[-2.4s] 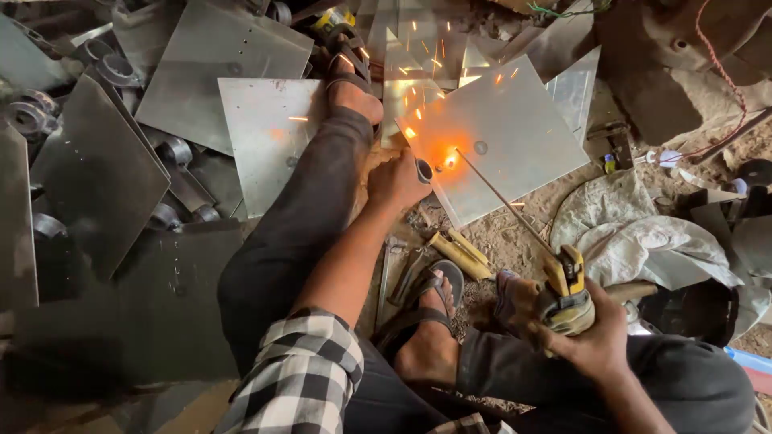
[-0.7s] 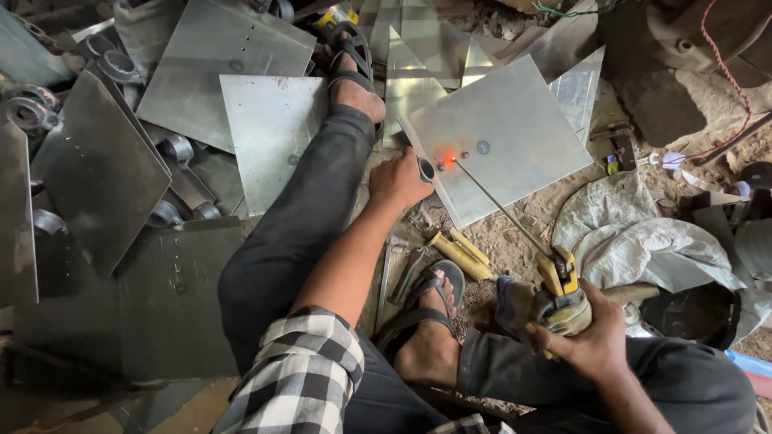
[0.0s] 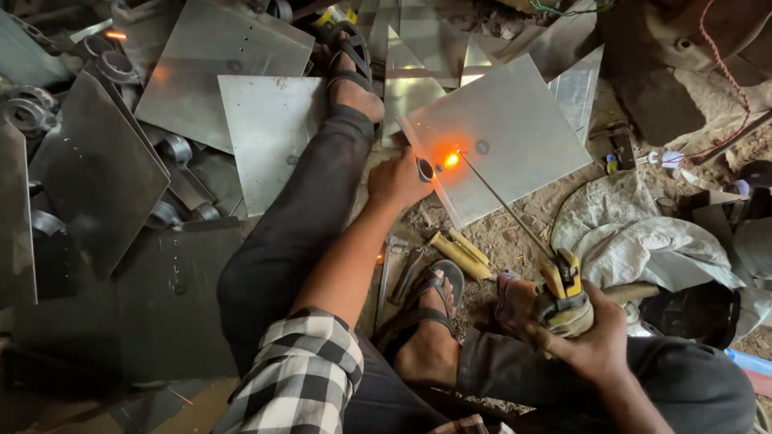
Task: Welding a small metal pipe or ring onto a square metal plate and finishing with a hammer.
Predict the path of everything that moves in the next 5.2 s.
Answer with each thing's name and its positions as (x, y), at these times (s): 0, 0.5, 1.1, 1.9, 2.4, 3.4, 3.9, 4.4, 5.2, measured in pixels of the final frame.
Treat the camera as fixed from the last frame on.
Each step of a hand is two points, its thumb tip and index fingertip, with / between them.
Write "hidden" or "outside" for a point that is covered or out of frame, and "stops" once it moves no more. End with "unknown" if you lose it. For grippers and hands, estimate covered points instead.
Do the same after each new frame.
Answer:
yellow welding electrode holder with rod: (564, 298) (558, 297) (577, 297) (559, 295) (575, 297) (608, 296) (570, 239) (546, 238) (546, 238)
red-handled hammer: hidden hidden hidden hidden (569, 308) (569, 308) (569, 308) (569, 308) (594, 313)
right hand: (535, 328)/(561, 289) (531, 328)/(557, 297) (541, 324)/(566, 283) (531, 326)/(555, 295) (543, 325)/(567, 280) (562, 309)/(607, 283) (560, 263)/(594, 250) (565, 226)/(575, 220) (597, 319)/(605, 315)

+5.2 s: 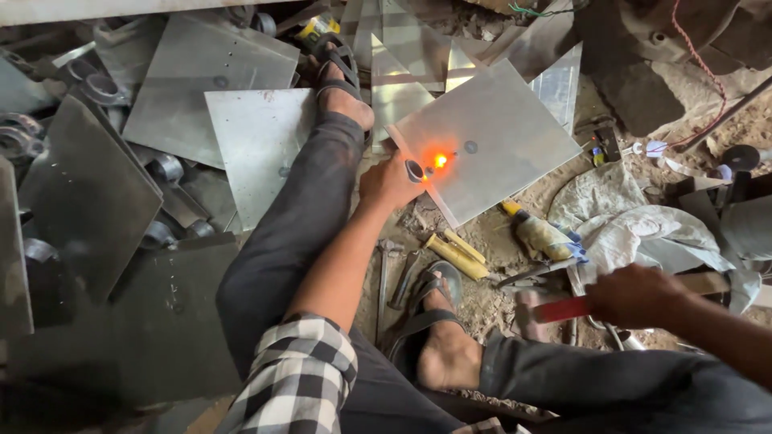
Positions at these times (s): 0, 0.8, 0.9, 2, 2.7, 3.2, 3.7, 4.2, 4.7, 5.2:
red-handled hammer: (585, 306) (565, 116) (584, 108) (486, 174) (545, 188) (582, 218) (529, 292) (545, 308) (569, 289) (551, 294)
left hand: (435, 180)/(407, 161) (424, 179)/(400, 161) (424, 180)/(401, 161) (427, 184)/(409, 164) (427, 185)/(409, 164) (429, 181)/(409, 160) (427, 185)/(408, 160) (418, 186)/(396, 166) (414, 188)/(392, 168) (421, 188)/(396, 167)
right hand: (590, 311)/(598, 306) (552, 171)/(543, 185) (563, 153)/(549, 171) (507, 193)/(516, 225) (567, 225)/(556, 247) (593, 242)/(581, 234) (529, 313)/(543, 283) (537, 323)/(559, 295) (559, 302)/(585, 278) (545, 309)/(562, 280)

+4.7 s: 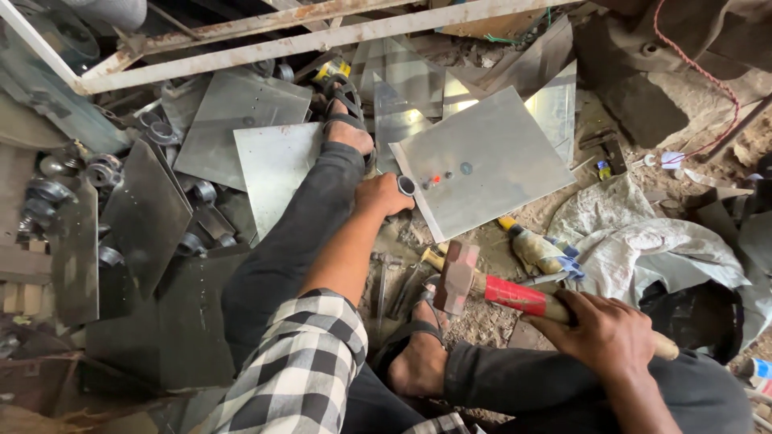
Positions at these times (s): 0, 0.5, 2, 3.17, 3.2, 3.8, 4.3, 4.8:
red-handled hammer: (531, 301) (524, 307) (511, 328) (518, 314) stops
left hand: (410, 206)/(392, 188) (416, 206)/(396, 187) (424, 199)/(407, 180) (431, 201)/(407, 190) (430, 200)/(407, 189) (412, 193)/(400, 176) (414, 197)/(402, 182) (419, 202)/(403, 189)
right hand: (532, 316)/(560, 293) (525, 325)/(546, 296) (520, 331)/(532, 323) (514, 311)/(523, 304) (514, 312)/(523, 304) (517, 314)/(526, 306) (512, 321)/(520, 313) (450, 258)/(459, 212)

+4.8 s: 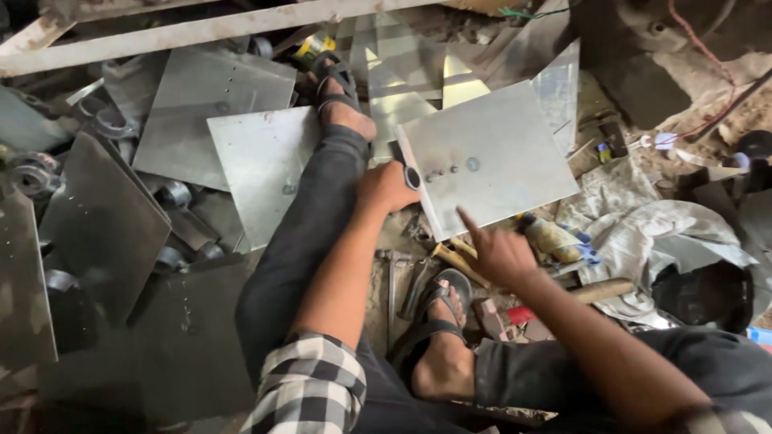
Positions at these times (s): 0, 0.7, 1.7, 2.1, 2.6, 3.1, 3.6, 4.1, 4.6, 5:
right hand: (459, 252)/(464, 203) (457, 215)/(462, 177) (512, 308)/(500, 276) (518, 303)/(504, 274) (515, 305)/(503, 275) (517, 301)/(505, 272) (516, 302)/(506, 275) (515, 302)/(505, 274) (519, 306)/(508, 278) (518, 305)/(511, 278)

